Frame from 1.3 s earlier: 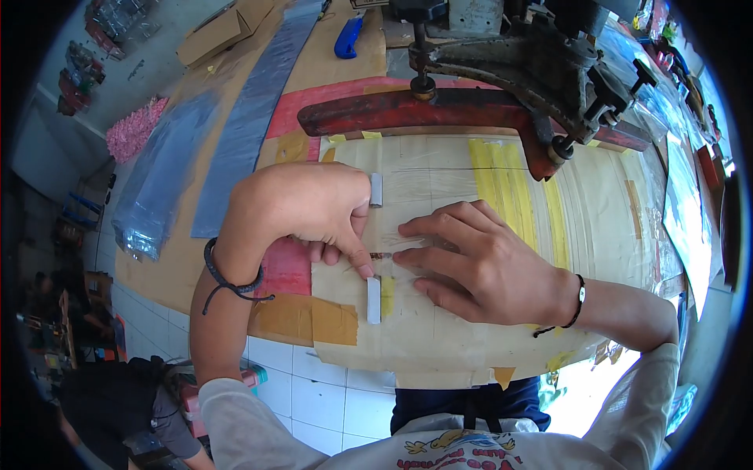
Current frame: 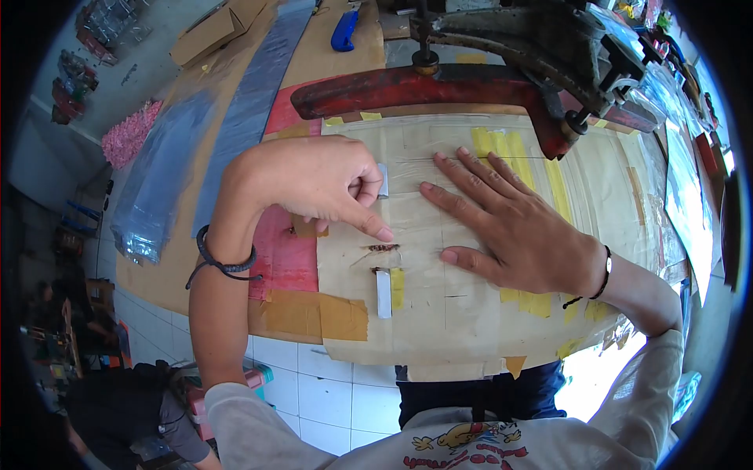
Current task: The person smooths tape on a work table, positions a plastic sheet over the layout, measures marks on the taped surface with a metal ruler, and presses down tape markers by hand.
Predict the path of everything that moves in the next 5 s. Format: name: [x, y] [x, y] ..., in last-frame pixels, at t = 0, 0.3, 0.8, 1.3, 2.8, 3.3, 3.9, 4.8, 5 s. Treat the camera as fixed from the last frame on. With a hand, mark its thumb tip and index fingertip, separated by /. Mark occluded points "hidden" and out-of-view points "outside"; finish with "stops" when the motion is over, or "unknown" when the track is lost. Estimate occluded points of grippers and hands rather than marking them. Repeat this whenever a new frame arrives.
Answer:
clear plastic sheet: [476, 223] [475, 219] [486, 218] [478, 225] [467, 260] [463, 261] [461, 222] [457, 206] [458, 205]
left hand: [386, 239]/[338, 213] [402, 197]/[379, 170] [411, 225]/[398, 164] [410, 225]/[397, 181] [395, 207]/[406, 202] [395, 199]/[389, 190] [413, 210]/[403, 180] [410, 234]/[389, 163] [412, 233]/[381, 167]

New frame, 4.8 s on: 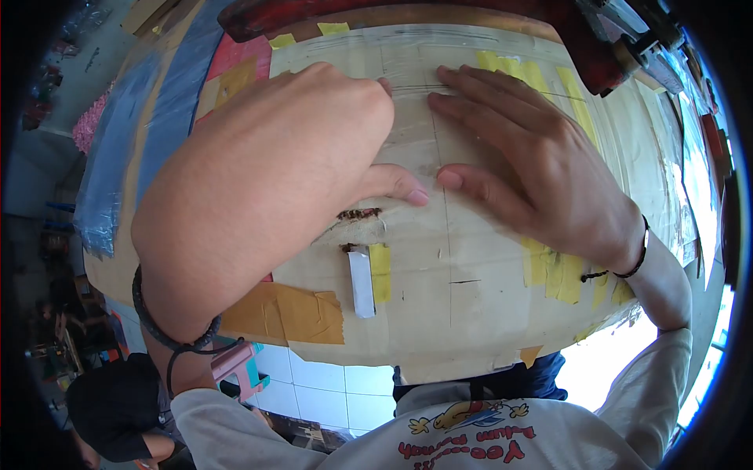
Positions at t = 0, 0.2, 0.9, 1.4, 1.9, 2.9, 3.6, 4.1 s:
clear plastic sheet: [465, 150] [465, 148] [465, 143] [467, 144] [481, 148] stops
left hand: [396, 190]/[363, 93] [399, 189]/[351, 99] [407, 194]/[349, 101] [401, 189]/[358, 81] [406, 209]/[355, 87] [413, 209]/[359, 86] stops
right hand: [453, 183]/[448, 98] [451, 174]/[445, 93] [454, 178]/[440, 90] [454, 191]/[438, 97] [450, 201]/[445, 107] [458, 200]/[448, 112] [459, 203]/[451, 114] unknown

